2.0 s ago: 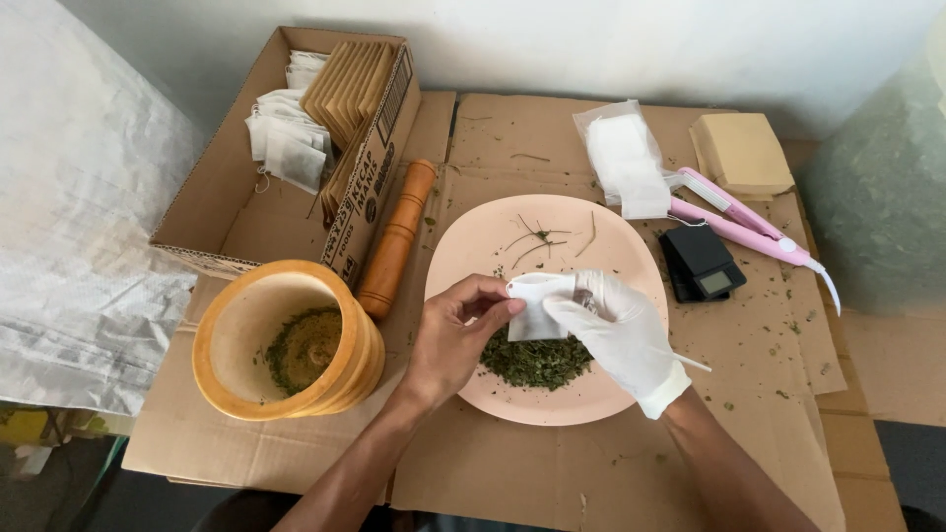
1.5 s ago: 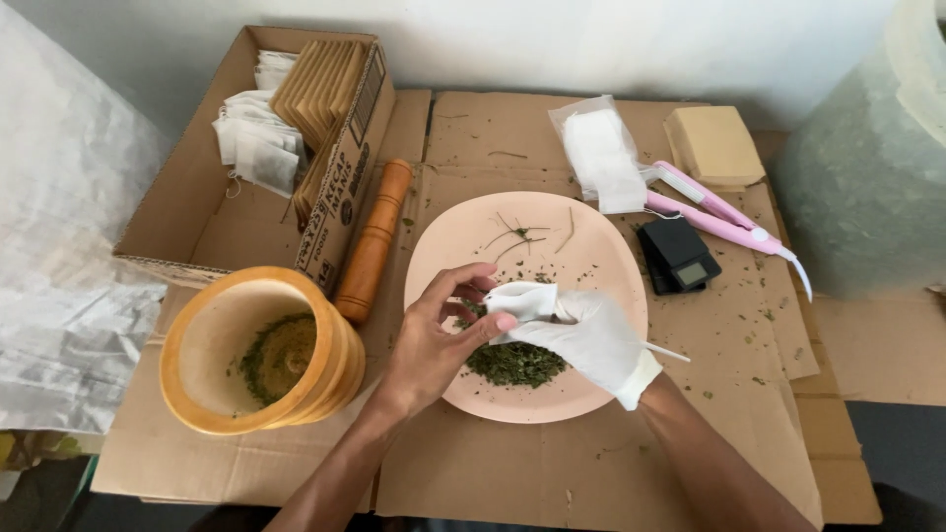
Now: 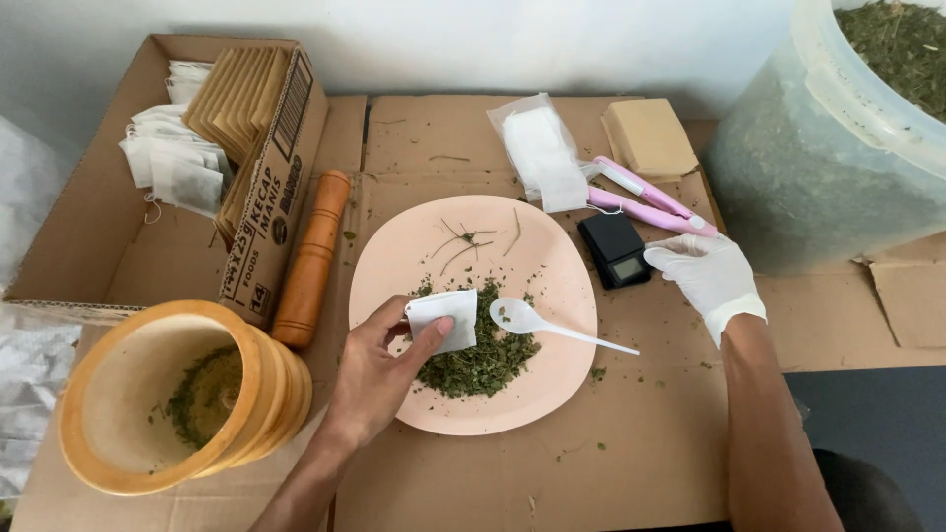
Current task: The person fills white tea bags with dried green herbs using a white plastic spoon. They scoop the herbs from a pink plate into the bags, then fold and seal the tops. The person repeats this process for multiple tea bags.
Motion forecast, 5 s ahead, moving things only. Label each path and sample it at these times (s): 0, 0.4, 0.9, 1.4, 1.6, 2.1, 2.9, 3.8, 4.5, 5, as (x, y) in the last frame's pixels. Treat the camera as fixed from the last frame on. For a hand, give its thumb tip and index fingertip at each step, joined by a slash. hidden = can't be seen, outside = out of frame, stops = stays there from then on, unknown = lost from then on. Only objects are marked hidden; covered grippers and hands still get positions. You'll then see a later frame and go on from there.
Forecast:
white tea bag: (445, 321) (443, 318) (442, 321) (438, 319) (439, 318) (445, 321) (479, 336) stops
clear plastic pack of empty tea bags: (538, 149) (538, 149) (538, 149) (530, 141) (517, 134) stops
left hand: (445, 322)/(444, 324) (445, 320)/(441, 328) (442, 319)/(436, 334) (438, 318)/(430, 335) (437, 318)/(433, 333) (439, 321)/(438, 332) (462, 336)/(463, 324) (454, 333)/(456, 325) (458, 342)/(462, 332) (465, 348)/(466, 325)
right hand: (658, 259)/(651, 259) (639, 231)/(614, 220) (622, 192)/(584, 201) (558, 189)/(572, 189) (558, 173)/(559, 176) (585, 233)/(568, 226) (470, 348)/(463, 328) (481, 369)/(481, 332) (476, 354)/(468, 313) (473, 350)/(463, 322)

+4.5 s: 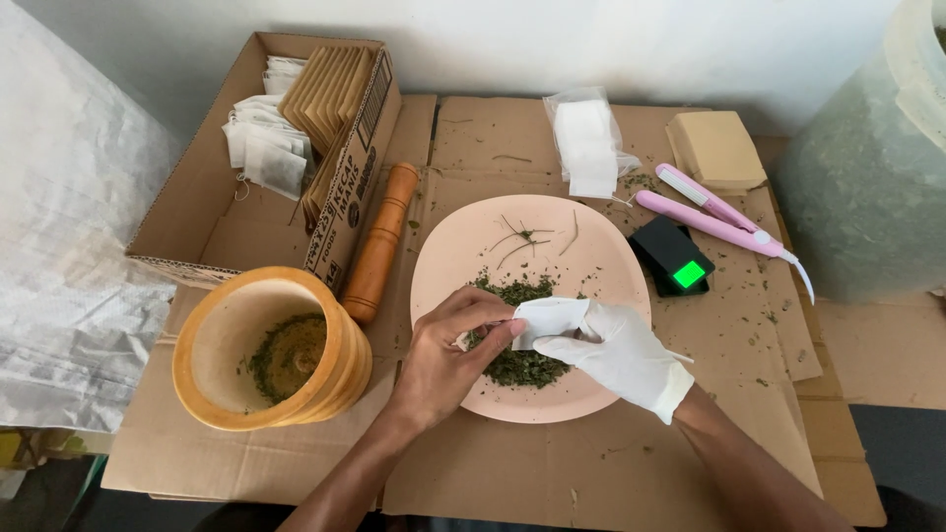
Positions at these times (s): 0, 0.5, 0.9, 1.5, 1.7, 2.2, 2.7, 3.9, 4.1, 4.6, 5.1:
white tea bag: (547, 322) (543, 327) (542, 336) (546, 332) (545, 339) (546, 342) (539, 334) (536, 333) (539, 332) (531, 322) (546, 337)
right hand: (530, 345)/(524, 306) (529, 340)/(519, 314) (546, 344)/(542, 324) (519, 341)/(522, 336) (544, 346)/(544, 336) (528, 347)/(523, 328) (541, 350)/(537, 335) (519, 358)/(509, 336) (520, 351)/(515, 340) (533, 347)/(523, 330) (522, 361)/(513, 330)

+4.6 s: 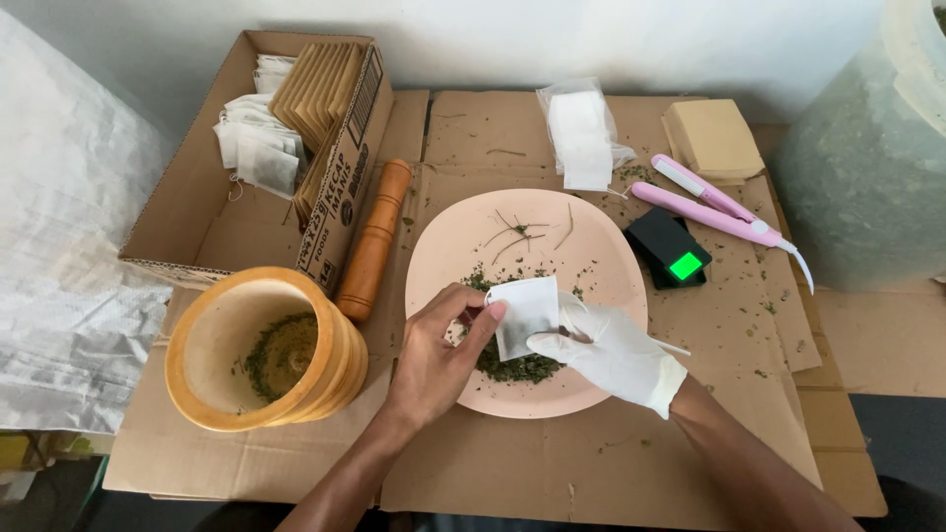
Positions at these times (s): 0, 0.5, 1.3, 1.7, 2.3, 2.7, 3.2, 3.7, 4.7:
white tea bag: (526, 316) (541, 331) (547, 336) (535, 327) (580, 284) (696, 204) (679, 223) (675, 226) (626, 236)
left hand: (500, 311)/(499, 321) (513, 326)/(516, 327) (523, 338)/(527, 324) (506, 322)/(511, 320) (508, 328)/(511, 323) (505, 321)/(510, 315) (503, 320)/(510, 313) (504, 323)/(510, 319) (502, 323)/(511, 303)
right hand: (528, 341)/(519, 325) (517, 355)/(508, 325) (521, 362)/(512, 328) (535, 320)/(532, 308) (581, 279)/(581, 252) (710, 189)/(697, 181) (674, 195)/(747, 198) (722, 208)/(734, 206) (655, 224)/(659, 194)

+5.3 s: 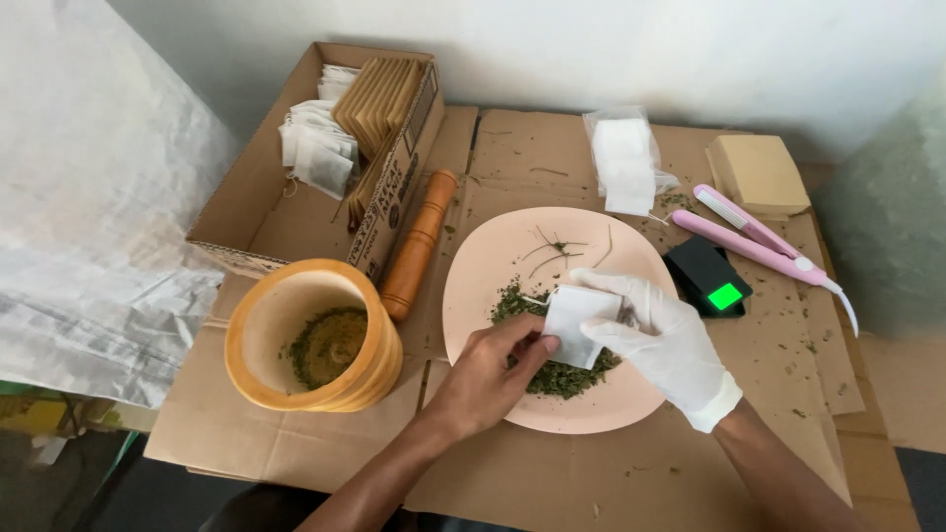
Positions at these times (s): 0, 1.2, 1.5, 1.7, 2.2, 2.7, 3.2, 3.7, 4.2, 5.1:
white tea bag: (578, 325) (361, 155) (301, 151) (306, 155) (313, 155) (309, 150) (314, 153) (309, 147) (311, 153) (314, 163)
left hand: (550, 343)/(557, 342) (249, 268)/(241, 208) (244, 136)/(256, 104) (284, 167)/(292, 119) (306, 166)/(300, 152) (303, 171)/(297, 157) (293, 165)/(290, 135) (291, 182)/(286, 121) (371, 143)/(365, 143) (614, 187)/(616, 184)
right hand: (582, 325)/(588, 275) (378, 157)/(386, 174) (325, 144)/(329, 142) (314, 152)/(327, 147) (295, 126)/(326, 140) (287, 117)/(320, 122) (308, 160)/(326, 145) (313, 153)/(315, 128) (455, 172)/(455, 160) (642, 206)/(658, 195)

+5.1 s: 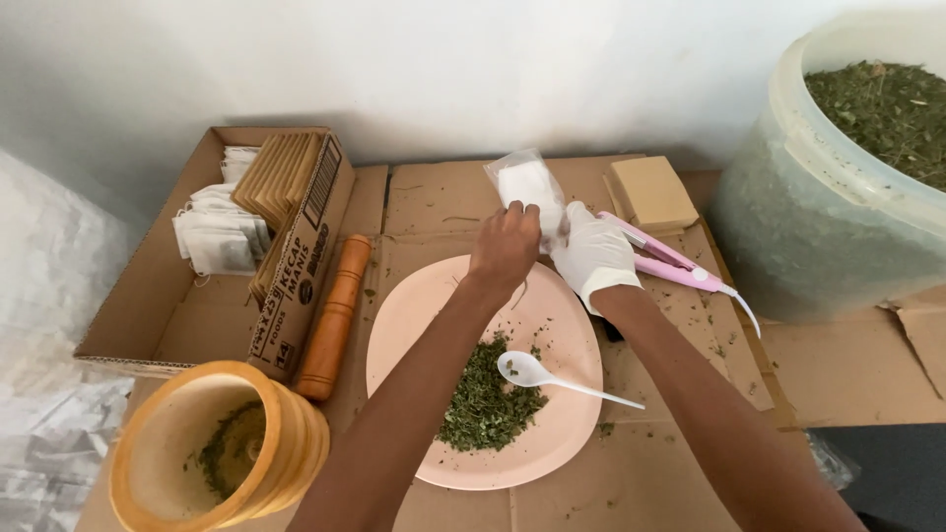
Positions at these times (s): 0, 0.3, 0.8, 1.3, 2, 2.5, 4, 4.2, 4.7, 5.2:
white tea bag: (548, 225) (545, 223) (548, 216) (500, 277) (492, 328) (494, 322) (506, 326) (499, 316) (483, 313) (489, 321)
clear plastic pack of empty tea bags: (526, 188) (521, 185) (521, 187) (514, 205) stops
left hand: (525, 227)/(527, 224) (526, 221)/(526, 223) (526, 216)/(526, 219) (511, 267)/(494, 231) (480, 301)/(483, 297) (507, 328)/(505, 303) (496, 326)/(506, 318) (484, 317)/(493, 310) (470, 306)/(477, 306) (482, 318)/(492, 314)
right hand: (554, 241)/(568, 228) (539, 253)/(553, 223) (561, 237)/(564, 225) (518, 264)/(508, 260) (520, 326)/(512, 315) (521, 324)/(513, 315) (522, 325)/(513, 323) (523, 318)/(516, 312) (511, 324)/(491, 301) (496, 357)/(484, 330)

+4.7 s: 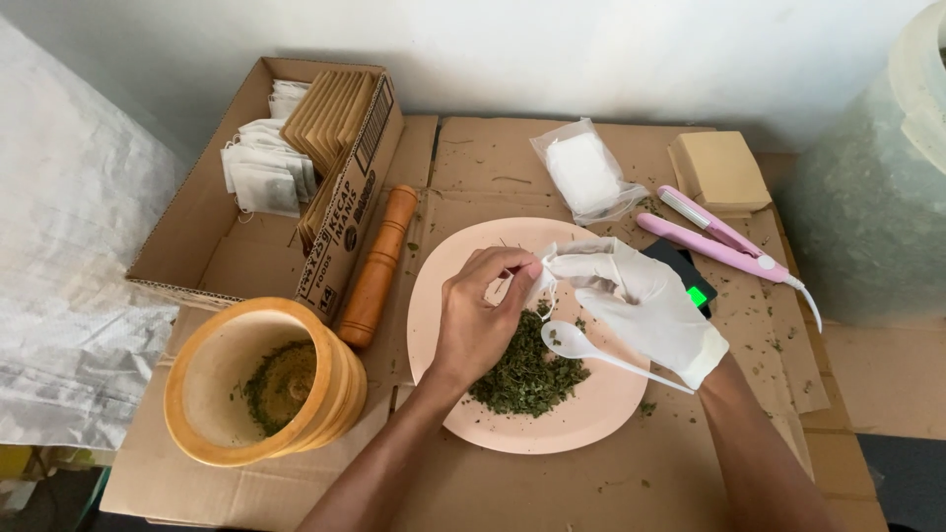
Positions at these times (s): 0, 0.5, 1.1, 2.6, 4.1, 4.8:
white tea bag: (544, 276) (547, 286) (557, 306) (469, 332) (475, 331) (478, 336)
white plastic spoon: (600, 353) (600, 353) hidden (585, 328) (603, 281) (580, 300)
left hand: (533, 267)/(540, 268) (544, 281)/(557, 278) (586, 341)/(578, 268) (505, 362)/(469, 299) (509, 360)/(475, 297) (507, 358)/(483, 304)
right hand: (571, 292)/(553, 265) (548, 324)/(536, 295) (567, 328)/(550, 315) (580, 345)/(574, 320) (614, 266)/(610, 266) (586, 280)/(585, 284)

